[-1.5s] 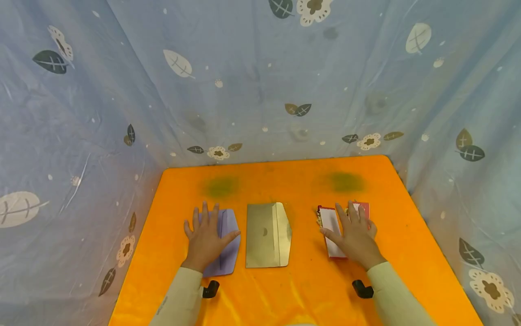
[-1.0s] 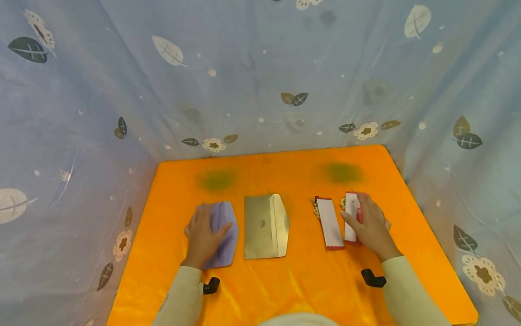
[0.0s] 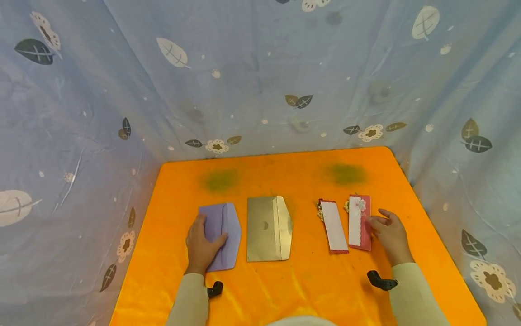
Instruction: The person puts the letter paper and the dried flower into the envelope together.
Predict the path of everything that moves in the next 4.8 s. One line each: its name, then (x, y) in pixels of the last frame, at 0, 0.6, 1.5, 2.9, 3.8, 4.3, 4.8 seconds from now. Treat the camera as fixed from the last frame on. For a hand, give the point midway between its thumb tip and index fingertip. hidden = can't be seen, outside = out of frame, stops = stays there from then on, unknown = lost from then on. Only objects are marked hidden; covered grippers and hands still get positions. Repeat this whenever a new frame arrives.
pink and white letter paper with flower decoration: (360, 222) (356, 223) (346, 226) (344, 210) (312, 214) (290, 220) (273, 222)
right hand: (378, 214) (372, 221) (359, 223) (358, 213) (327, 216) (305, 222) (288, 224)

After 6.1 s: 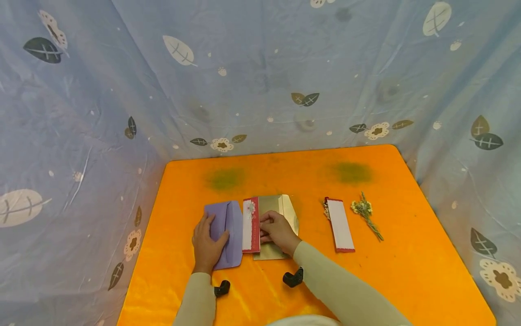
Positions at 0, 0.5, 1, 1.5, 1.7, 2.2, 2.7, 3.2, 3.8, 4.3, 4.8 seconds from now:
pink and white letter paper with flower decoration: (252, 225) (244, 231) (237, 232) (234, 232) (232, 234) (230, 236) (229, 236) hidden hidden hidden hidden
right hand: (259, 225) (252, 230) (245, 230) (241, 231) (238, 233) (233, 237) (231, 246) (227, 246) (226, 245) (229, 242) (242, 235)

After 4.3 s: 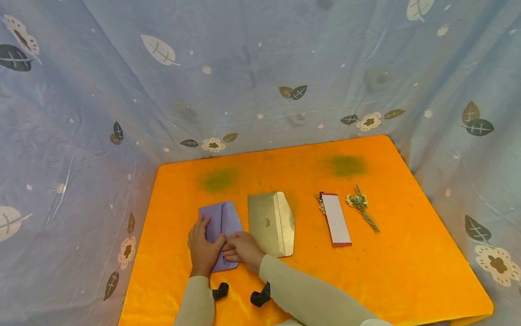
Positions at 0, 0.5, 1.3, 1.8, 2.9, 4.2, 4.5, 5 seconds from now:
right hand: (225, 244) (237, 235) (273, 212) (297, 203) (349, 192) (373, 192) (370, 195) (363, 200)

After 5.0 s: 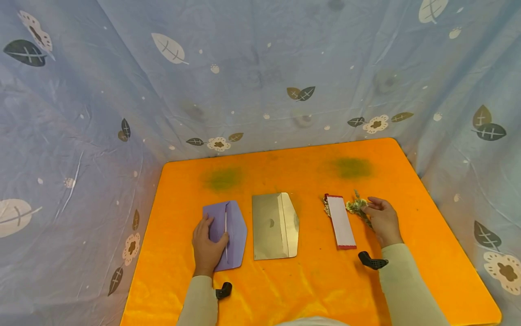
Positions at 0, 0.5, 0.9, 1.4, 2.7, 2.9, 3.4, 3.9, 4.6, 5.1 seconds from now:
dried flower sprig with yellow blossoms: (361, 211) (360, 213) (365, 211) (370, 205) (355, 199) (348, 200) (334, 202) (320, 202) (294, 204) (275, 208)
right hand: (369, 203) (368, 204) (375, 201) (384, 198) (367, 198) (361, 198) (347, 197) (333, 199) (306, 201) (287, 205)

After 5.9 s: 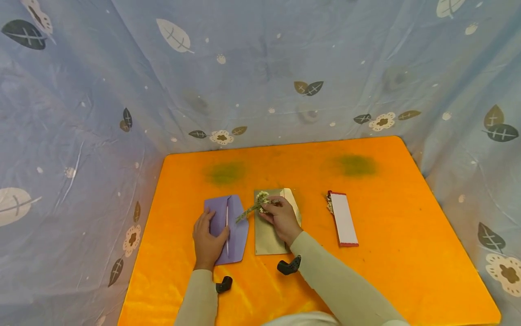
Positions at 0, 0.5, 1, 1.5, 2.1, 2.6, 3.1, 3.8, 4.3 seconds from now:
dried flower sprig with yellow blossoms: (256, 206) (248, 204) (248, 205) (247, 205) (246, 204) (245, 208) (245, 208) (239, 213) (235, 216)
right hand: (267, 203) (258, 201) (258, 201) (256, 202) (256, 201) (255, 206) (255, 206) (245, 212) (239, 215)

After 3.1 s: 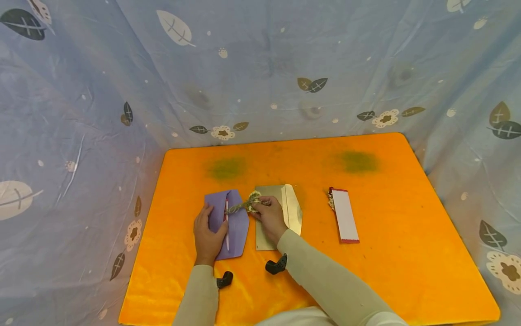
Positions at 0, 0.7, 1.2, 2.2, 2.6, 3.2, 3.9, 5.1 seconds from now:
dried flower sprig with yellow blossoms: (246, 204) (240, 209) (236, 212) (230, 211) (229, 211) (228, 210) (226, 210) hidden
right hand: (256, 202) (246, 208) (240, 211) (237, 206) (232, 206) (232, 205) (223, 207) (224, 209)

